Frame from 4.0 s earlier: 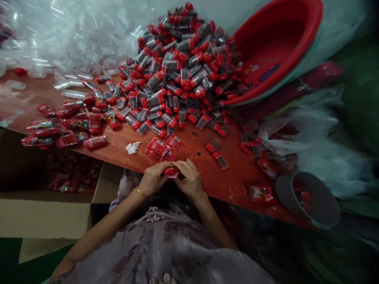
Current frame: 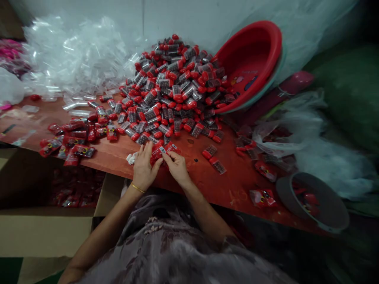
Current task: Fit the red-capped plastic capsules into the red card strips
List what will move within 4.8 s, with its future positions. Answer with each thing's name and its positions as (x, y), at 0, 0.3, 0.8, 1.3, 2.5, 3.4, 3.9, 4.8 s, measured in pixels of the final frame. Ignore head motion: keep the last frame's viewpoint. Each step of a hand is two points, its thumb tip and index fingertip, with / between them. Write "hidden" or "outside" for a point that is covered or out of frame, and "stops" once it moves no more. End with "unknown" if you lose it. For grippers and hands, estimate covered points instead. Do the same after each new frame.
red-capped plastic capsule: (218, 166) (218, 166) (218, 166) (218, 166) (218, 166) (218, 164) (204, 177) (191, 181)
red printed card sleeve: (160, 152) (164, 153) (162, 154) (166, 153) (176, 151) (176, 158) (177, 162) (179, 163)
left hand: (161, 158)/(155, 143) (165, 156)/(166, 156) (163, 151)/(163, 155) (165, 151)/(166, 157) (179, 154)/(178, 156) (177, 153)/(174, 158) (178, 156)/(174, 163) (185, 167)/(183, 167)
right hand: (163, 153)/(163, 160) (170, 156)/(169, 167) (172, 151)/(181, 145) (180, 150)/(179, 157) (180, 157)/(176, 164) (216, 166)/(222, 162) (210, 175)/(196, 175) (197, 173)/(185, 188)

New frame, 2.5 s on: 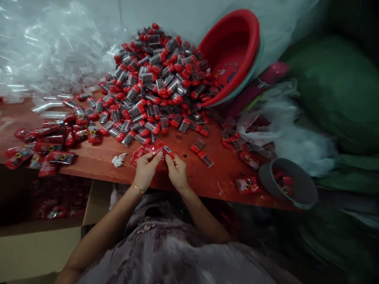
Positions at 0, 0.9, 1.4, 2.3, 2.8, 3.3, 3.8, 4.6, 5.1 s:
red-capped plastic capsule: (206, 159) (206, 158) (193, 173) (180, 179) (178, 179) (177, 172) (176, 175) (175, 170) (159, 167)
red printed card sleeve: (162, 150) (162, 158) (164, 161) (165, 163) (166, 163) (160, 161) (161, 165) (164, 160) (152, 162)
left hand: (165, 153)/(165, 155) (163, 152)/(162, 157) (164, 155)/(162, 162) (172, 166)/(171, 166) (165, 160)/(166, 169) (159, 154)/(159, 163) (161, 158)/(162, 165) (168, 162)/(168, 164) (160, 160)/(162, 162)
right hand: (167, 155)/(164, 163) (204, 161)/(210, 156) (198, 170)/(185, 172) (185, 170)/(175, 186) (182, 171)/(171, 183) (183, 178)/(175, 172) (176, 183)/(177, 167) (172, 174)/(175, 161) (165, 174)/(167, 159)

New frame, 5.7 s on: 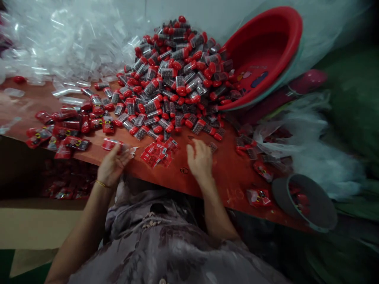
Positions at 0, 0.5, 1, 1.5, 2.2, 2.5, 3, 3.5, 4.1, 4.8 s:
red-capped plastic capsule: (113, 146) (91, 140) stops
red-capped plastic capsule: (211, 148) (197, 164) (203, 164) (203, 164) (202, 166) (198, 167) (188, 179) (185, 175) (182, 167) (175, 163)
red printed card sleeve: (110, 145) (91, 140) stops
red printed card sleeve: hidden hidden (159, 145) (174, 152) (170, 155) (169, 156) (176, 160) (174, 164) (174, 160) (171, 157)
left hand: (117, 144)/(123, 145) (161, 151)/(156, 144) (161, 144)/(160, 145) (176, 156)/(174, 159) (170, 152)/(168, 155) (168, 153)/(169, 156) (174, 157)/(173, 160) (175, 160)/(172, 161) (179, 163)/(177, 164) (180, 164)/(180, 164)
right hand: (187, 147)/(189, 141) (190, 166)/(192, 160) (182, 164)/(181, 158) (177, 157)/(175, 166) (207, 168)/(196, 158) (201, 170)/(195, 161) (190, 180)/(185, 183) (186, 177)/(183, 181) (182, 172)/(179, 176) (178, 169)/(174, 174)

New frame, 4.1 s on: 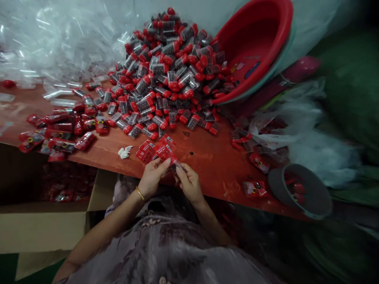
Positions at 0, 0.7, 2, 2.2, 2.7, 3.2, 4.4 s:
red-capped plastic capsule: (175, 163) (168, 159) (164, 162) (159, 161) (133, 156) (76, 159) (76, 159)
red-capped plastic capsule: hidden hidden hidden hidden hidden (188, 141) (185, 150)
red printed card sleeve: (167, 156) (164, 153) (157, 156) (152, 154) (132, 156) (76, 159) (76, 159)
left hand: (172, 160)/(171, 161) (173, 160)/(174, 160) (169, 159)/(170, 157) (163, 154)/(169, 157) (146, 156)/(149, 156) (120, 144)/(125, 144) (163, 149)/(165, 150)
right hand: (177, 168)/(174, 172) (172, 166)/(169, 170) (162, 167)/(161, 164) (162, 168)/(160, 164) (157, 151)/(161, 150) (184, 143)/(185, 134) (165, 155)/(164, 161)

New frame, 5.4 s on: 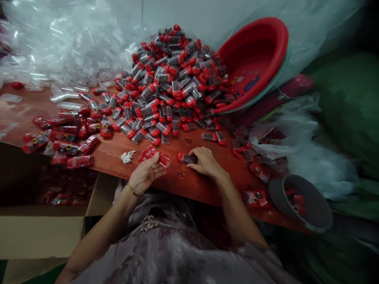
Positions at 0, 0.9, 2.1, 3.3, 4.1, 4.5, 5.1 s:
red-capped plastic capsule: (187, 159) (185, 177) (173, 172) (108, 146) (97, 143) stops
red printed card sleeve: (161, 159) (169, 168) (166, 163) (106, 145) (97, 143) stops
red printed card sleeve: hidden hidden hidden hidden (152, 151) (167, 151) (164, 160)
left hand: (160, 153)/(161, 157) (167, 160)/(164, 164) (177, 169)/(176, 165) (110, 139)/(119, 141) (155, 153)/(155, 149) (166, 160)/(162, 153) (172, 162)/(171, 162)
right hand: (188, 162)/(189, 156) (184, 183)/(184, 170) (168, 177)/(170, 168) (191, 160)/(194, 153) (189, 165)/(189, 159) (171, 158)/(169, 166) (175, 161)/(174, 172)

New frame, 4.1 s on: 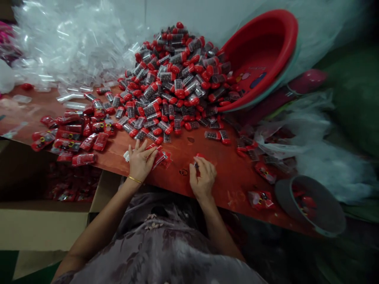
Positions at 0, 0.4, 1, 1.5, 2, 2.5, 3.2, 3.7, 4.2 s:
red-capped plastic capsule: (198, 166) (200, 162) (200, 162) (202, 161) (197, 166) (190, 177) (184, 170) (171, 169) (113, 145)
red printed card sleeve: (154, 150) (169, 149) (165, 159) (166, 155) (169, 159) (175, 169) (172, 160) (164, 161) (111, 144)
left hand: (157, 151)/(158, 148) (168, 158)/(164, 152) (174, 160)/(173, 161) (166, 152)/(164, 157) (165, 155)/(164, 159) (169, 161)/(169, 162) (177, 164)/(174, 164) (173, 163)/(175, 164) (120, 142)/(127, 144)
right hand: (191, 164)/(191, 158) (173, 157)/(171, 164) (177, 160)/(176, 171) (194, 159)/(203, 159) (198, 170)/(198, 168) (190, 178)/(189, 177) (184, 172)/(182, 172) (174, 174)/(172, 172) (156, 143)/(155, 136)

